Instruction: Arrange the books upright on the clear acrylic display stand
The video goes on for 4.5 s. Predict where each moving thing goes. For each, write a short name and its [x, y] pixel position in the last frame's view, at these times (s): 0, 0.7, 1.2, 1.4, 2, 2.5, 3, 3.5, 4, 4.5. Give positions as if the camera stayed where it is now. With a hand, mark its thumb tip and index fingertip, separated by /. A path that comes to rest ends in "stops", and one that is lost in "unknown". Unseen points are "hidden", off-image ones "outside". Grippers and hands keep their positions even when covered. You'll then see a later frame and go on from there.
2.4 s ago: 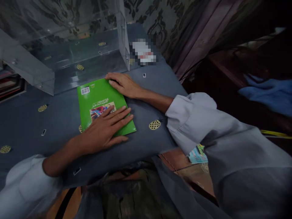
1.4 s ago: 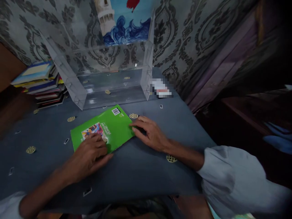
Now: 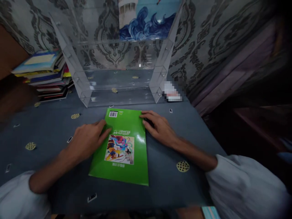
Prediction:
green Journey to the West book: [121, 144] [122, 142] [122, 141] [122, 140] [118, 144] [115, 145] [116, 133] stops
left hand: [109, 128]/[104, 128] [107, 120]/[109, 108] [119, 126]/[121, 113] [135, 145]/[144, 129] [148, 159]/[148, 136] [130, 177]/[141, 141] [143, 152]/[137, 127] [149, 144]/[149, 120] [136, 174]/[146, 148] [105, 147]/[106, 125]
right hand: [144, 123]/[138, 120] [110, 129]/[109, 115] [138, 119]/[131, 109] [140, 117]/[132, 108] [144, 112]/[134, 107] [142, 116]/[131, 113] [153, 106]/[140, 107] [151, 108]/[139, 105] [143, 115]/[135, 109] [99, 167]/[98, 139]

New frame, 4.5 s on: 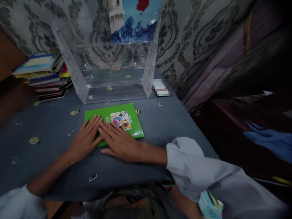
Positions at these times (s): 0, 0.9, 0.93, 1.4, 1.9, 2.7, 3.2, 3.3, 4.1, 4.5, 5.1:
green Journey to the West book: [113, 123] [112, 125] [113, 126] [114, 127] [109, 130] [114, 135] [114, 133] [113, 133] [114, 131] [114, 132] [111, 133]
left hand: [103, 136]/[103, 118] [106, 147]/[107, 133] [106, 148]/[107, 135] [83, 145]/[84, 151] unknown
right hand: [98, 152]/[96, 129] [124, 122]/[122, 112] [124, 123]/[122, 112] [144, 109]/[134, 110] [125, 111]/[124, 108] [93, 127]/[92, 116] [123, 112]/[118, 105] [123, 110]/[118, 103] [119, 115]/[117, 106] [111, 129]/[110, 116] [124, 166]/[119, 141]

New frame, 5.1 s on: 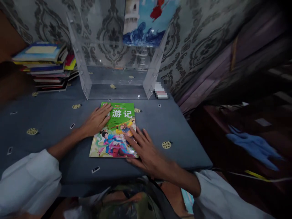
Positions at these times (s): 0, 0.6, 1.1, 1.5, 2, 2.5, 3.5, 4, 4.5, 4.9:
green Journey to the West book: [115, 128] [110, 127] [104, 128] [106, 127] [107, 126] [105, 129] [114, 124] [114, 128] [111, 127] [111, 127]
left hand: [110, 117]/[113, 108] [115, 112]/[116, 105] [127, 132]/[125, 115] [125, 132]/[124, 121] [125, 129]/[124, 123] [105, 124]/[105, 115] [127, 147]/[127, 136] [127, 151]/[127, 137] [125, 114]/[125, 106] [119, 112]/[121, 104]
right hand: [126, 159]/[123, 136] [119, 140]/[113, 134] [135, 113]/[130, 111] [138, 112]/[132, 111] [143, 110]/[135, 108] [132, 122]/[130, 125] [129, 126]/[123, 117] [136, 149]/[128, 143] [135, 154]/[129, 148] [124, 132]/[119, 126]

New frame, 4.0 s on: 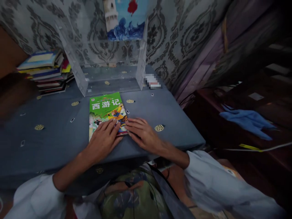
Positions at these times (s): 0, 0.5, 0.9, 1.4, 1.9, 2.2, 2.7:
left hand: [121, 135]/[121, 124] [119, 105]/[120, 99] [113, 104]/[116, 98] [104, 104]/[105, 98] [103, 104]/[103, 98] [96, 98]/[97, 96] unknown
right hand: [129, 132]/[122, 128] [128, 136]/[122, 132] [118, 120]/[114, 115] [114, 102]/[112, 96] [115, 124]/[115, 110] stops

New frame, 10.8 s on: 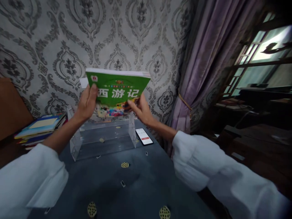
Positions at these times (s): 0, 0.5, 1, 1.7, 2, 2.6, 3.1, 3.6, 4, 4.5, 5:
green Journey to the West book: [117, 97] [118, 101] [117, 108] [118, 107] [118, 107] [118, 108] stops
left hand: [96, 86]/[103, 92] [104, 88]/[108, 91] [103, 96]/[99, 92] [106, 96]/[105, 99] [106, 96]/[104, 98] [106, 96]/[104, 98] [106, 97]/[104, 96] [108, 101]/[103, 96] [104, 112]/[99, 103] [53, 130]/[42, 122] [46, 131]/[49, 125]
right hand: [128, 102]/[130, 95] [127, 101]/[129, 94] [129, 104]/[130, 100] [130, 97]/[126, 96] [130, 97]/[126, 97] [130, 97]/[127, 99] [131, 97]/[128, 97] [133, 101]/[131, 98] [134, 110]/[133, 107] [118, 162]/[115, 161] [114, 168]/[109, 173]

